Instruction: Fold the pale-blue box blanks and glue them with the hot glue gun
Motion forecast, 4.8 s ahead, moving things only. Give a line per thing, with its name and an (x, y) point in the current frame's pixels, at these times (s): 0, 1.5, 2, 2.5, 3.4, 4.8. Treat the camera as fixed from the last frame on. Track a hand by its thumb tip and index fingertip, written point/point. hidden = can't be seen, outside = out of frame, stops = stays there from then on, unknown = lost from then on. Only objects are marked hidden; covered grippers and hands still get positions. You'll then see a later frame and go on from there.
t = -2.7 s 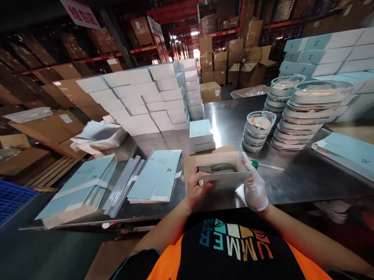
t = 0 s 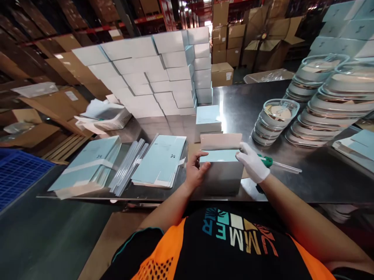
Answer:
pale-blue cardboard box: (221, 167) (212, 95) (212, 104) stops
pale-blue cardboard box: (161, 159) (161, 159) (161, 159) (170, 155) (253, 163) (261, 195)
left hand: (211, 162)/(207, 155) (203, 99)/(197, 106) (185, 116)/(178, 121) (161, 150)/(149, 146) (232, 188)/(230, 154) (233, 195)/(245, 190)
right hand: (231, 150)/(229, 145) (275, 179)/(276, 172) (273, 180)/(273, 180) (271, 179)/(272, 185) (259, 172)/(257, 141) unknown

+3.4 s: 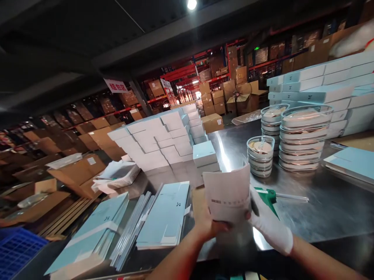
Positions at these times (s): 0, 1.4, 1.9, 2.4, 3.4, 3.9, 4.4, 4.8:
green hot glue gun: (266, 197) (266, 197) (266, 197) (266, 197) (259, 193) (262, 187) (266, 179) (259, 197)
pale-blue cardboard box: (228, 196) (244, 225) (215, 192) (216, 192) (215, 195) (215, 196) (218, 200) (213, 208)
left hand: (229, 228)/(224, 193) (232, 235)/(241, 228) (218, 206)/(198, 186) (221, 207)/(190, 181) unknown

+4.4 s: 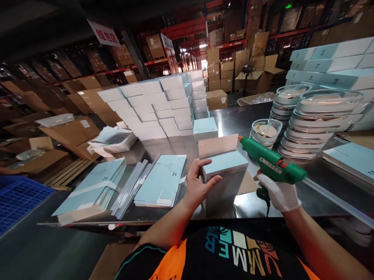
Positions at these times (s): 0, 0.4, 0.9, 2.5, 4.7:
green hot glue gun: (270, 162) (254, 178) (258, 177) stops
pale-blue cardboard box: (223, 175) (222, 183) (226, 178) (217, 164) (225, 187)
clear oval plastic container: (266, 130) (266, 130) (266, 130) hidden (225, 178)
left hand: (220, 175)/(211, 163) (205, 168)/(202, 159) (213, 184)/(205, 167) (205, 185)/(192, 168) (217, 195)/(216, 184)
right hand: (253, 171)/(256, 175) (256, 167)/(259, 175) (234, 179)/(237, 158) unknown

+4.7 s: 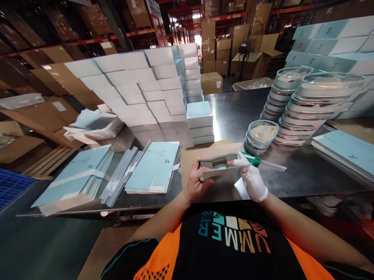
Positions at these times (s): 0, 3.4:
pale-blue cardboard box: (221, 173) (213, 162)
left hand: (212, 180)/(211, 170) (202, 164)/(200, 155)
right hand: (239, 168)/(229, 161) (227, 151)/(224, 143)

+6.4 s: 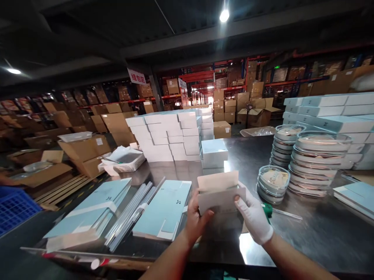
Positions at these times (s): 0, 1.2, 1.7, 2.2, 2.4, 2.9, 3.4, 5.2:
green hot glue gun: (267, 210) (271, 202) (267, 207) (263, 211) (268, 232) stops
pale-blue cardboard box: (221, 202) (229, 210) (231, 209) (233, 218) (241, 221) (238, 222) (238, 209) (227, 210)
clear oval plastic container: (273, 177) (273, 177) (273, 177) (273, 177) (273, 177) (273, 177) (273, 177) (226, 207)
left hand: (212, 213)/(209, 197) (220, 202)/(212, 191) (229, 207)/(219, 195) (219, 199)/(213, 190) (227, 206)/(221, 195) (229, 210)/(228, 205) (225, 208)/(224, 183) (224, 233)/(210, 205)
right hand: (234, 196)/(225, 188) (260, 214)/(258, 205) unknown

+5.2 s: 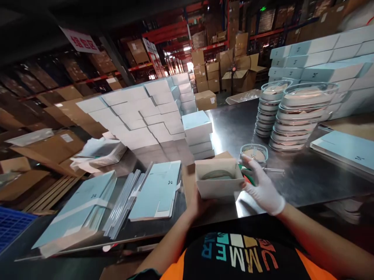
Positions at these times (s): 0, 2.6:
pale-blue cardboard box: (218, 179) (210, 183)
left hand: (217, 198)/(202, 177) (201, 180)/(198, 171)
right hand: (241, 180)/(243, 156) (244, 163)/(246, 169)

